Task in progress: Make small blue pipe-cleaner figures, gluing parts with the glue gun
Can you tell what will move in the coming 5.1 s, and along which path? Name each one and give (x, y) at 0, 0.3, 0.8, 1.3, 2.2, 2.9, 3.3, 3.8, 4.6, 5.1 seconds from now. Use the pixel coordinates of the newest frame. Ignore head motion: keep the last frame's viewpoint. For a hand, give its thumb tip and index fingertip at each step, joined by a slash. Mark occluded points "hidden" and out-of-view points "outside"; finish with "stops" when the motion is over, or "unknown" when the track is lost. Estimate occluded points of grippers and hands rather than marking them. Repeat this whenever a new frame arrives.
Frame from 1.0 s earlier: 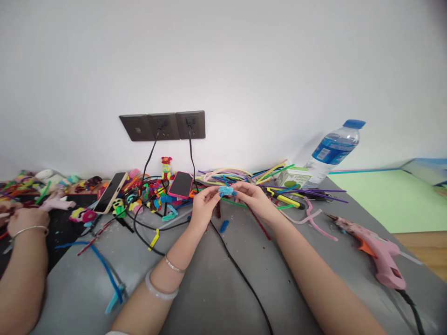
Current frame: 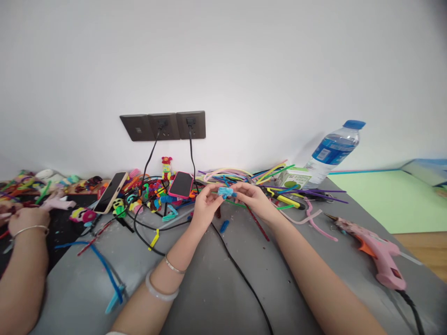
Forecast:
left hand: (226, 196)/(223, 188) (226, 196)/(223, 191) (227, 196)/(225, 189) (226, 194)/(226, 189) (226, 199)/(222, 189) (225, 195)/(221, 190) (225, 196)/(219, 194) (229, 196)/(225, 190) (218, 188)/(224, 191) (219, 187)/(217, 197)
right hand: (232, 193)/(230, 192) (232, 192)/(230, 192) (232, 192)/(230, 192) (232, 191)/(230, 192) (232, 191)/(231, 186) (230, 193)/(228, 188) (230, 194)/(226, 189) (233, 190)/(228, 185) (243, 180)/(235, 180) (242, 181)/(234, 182)

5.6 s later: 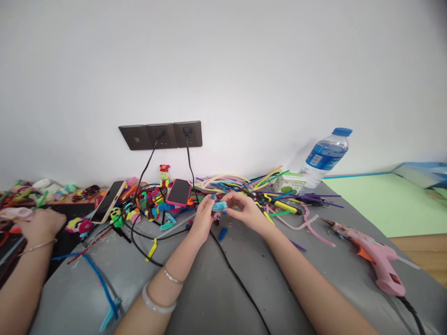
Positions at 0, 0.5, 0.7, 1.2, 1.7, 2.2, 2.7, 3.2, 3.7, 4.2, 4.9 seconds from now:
light blue pipe-cleaner figure: (219, 207) (221, 203) (223, 200) stops
left hand: (216, 195)/(217, 202) (215, 195)/(217, 200) (217, 195)/(217, 200) (218, 198)/(216, 200) (219, 199)/(216, 200) (227, 203)/(219, 203) stops
right hand: (222, 209)/(223, 204) (224, 203)/(227, 205) (226, 200)/(229, 202) (226, 200)/(229, 203) (233, 192)/(231, 197) (228, 197)/(230, 198) (228, 198)/(227, 199) (228, 198)/(229, 200) (227, 199)/(226, 199) (228, 202)/(227, 202) (233, 202)/(231, 204)

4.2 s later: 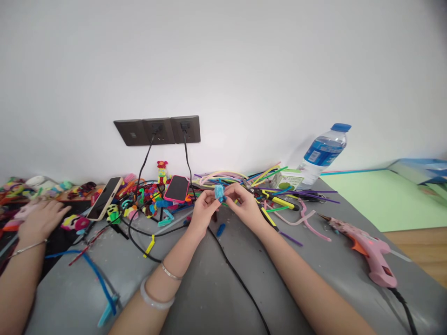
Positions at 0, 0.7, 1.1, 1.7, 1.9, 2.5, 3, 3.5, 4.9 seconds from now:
left hand: (223, 198)/(219, 196) (223, 198)/(217, 202) (223, 197)/(216, 199) (225, 203)/(217, 201) (226, 203)/(220, 197) (220, 200)/(223, 206) (225, 204)/(226, 205) (223, 200)/(225, 207) (221, 198)/(219, 211)
right hand: (225, 198)/(225, 198) (230, 198)/(229, 200) (227, 197)/(223, 198) (227, 199)/(226, 200) (227, 199)/(230, 201) (223, 202)/(225, 205) (224, 202)/(225, 204) (221, 199)/(222, 204) (222, 201)/(225, 209)

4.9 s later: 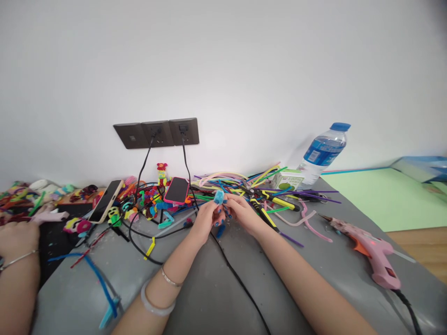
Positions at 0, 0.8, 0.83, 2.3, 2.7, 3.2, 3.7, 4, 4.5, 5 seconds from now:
left hand: (221, 200)/(218, 213) (211, 197)/(212, 209) (212, 197)/(212, 210) (224, 202)/(221, 215) (222, 198)/(219, 215) (220, 199)/(214, 215) (221, 201)/(220, 198) (219, 200)/(215, 195) stops
right hand: (222, 202)/(225, 210) (228, 193)/(236, 204) (229, 192)/(237, 204) (220, 205)/(223, 212) (222, 202)/(228, 210) (221, 203)/(222, 202) (223, 200)/(224, 197) stops

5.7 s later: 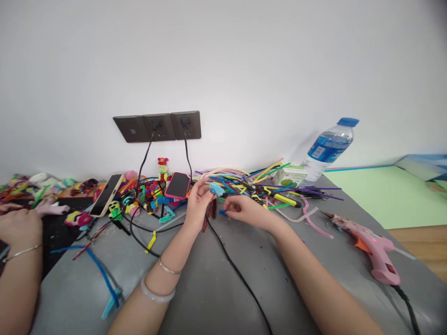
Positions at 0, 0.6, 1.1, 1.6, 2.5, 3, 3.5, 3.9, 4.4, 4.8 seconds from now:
light blue pipe-cleaner figure: (216, 189) (223, 195) (223, 196) (220, 195) (226, 210) stops
short dark blue pipe-cleaner piece: (223, 213) (228, 191) (228, 194) (232, 187) (225, 195) (220, 196) (219, 194) (223, 194) (227, 195) (227, 196)
left hand: (214, 189)/(210, 181) (222, 194)/(220, 189) (225, 199)/(220, 191) (220, 192)/(216, 188) (227, 199)/(223, 199) (223, 198)/(222, 198) (221, 199)/(221, 200) (224, 198)/(222, 191) (224, 198)/(224, 196) (225, 200)/(224, 196)
right hand: (227, 213)/(225, 212) (229, 193)/(233, 197) (227, 196)/(230, 197) (232, 187)/(234, 188) (228, 195)/(224, 194) (225, 199)/(220, 196) (229, 195)/(229, 195) (229, 193)/(227, 189) (227, 194)/(224, 192) (226, 194)/(225, 194)

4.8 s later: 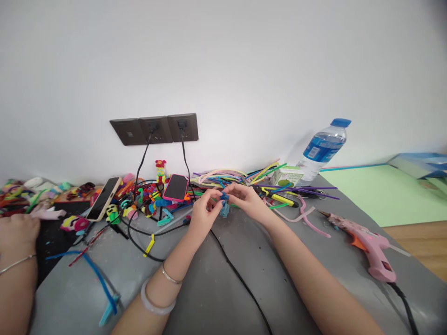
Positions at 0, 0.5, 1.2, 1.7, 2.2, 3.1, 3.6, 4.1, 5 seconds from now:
short dark blue pipe-cleaner piece: (225, 197) (225, 200) (225, 201) (226, 199) (229, 206) (227, 206) (235, 204) (228, 199) (230, 200)
left hand: (223, 201)/(222, 197) (225, 204)/(220, 201) (226, 206)/(222, 205) (225, 203)/(222, 202) (226, 205)/(223, 212) (222, 205)/(219, 214) (226, 208)/(226, 214) (226, 206)/(224, 211) (226, 203)/(226, 205)
right hand: (224, 196)/(223, 195) (223, 198)/(221, 198) (223, 203)/(224, 203) (224, 198)/(225, 200) (225, 195)/(228, 201) (220, 194)/(227, 204) (234, 183)/(238, 194) (225, 190)/(231, 198) (230, 186)/(234, 194)

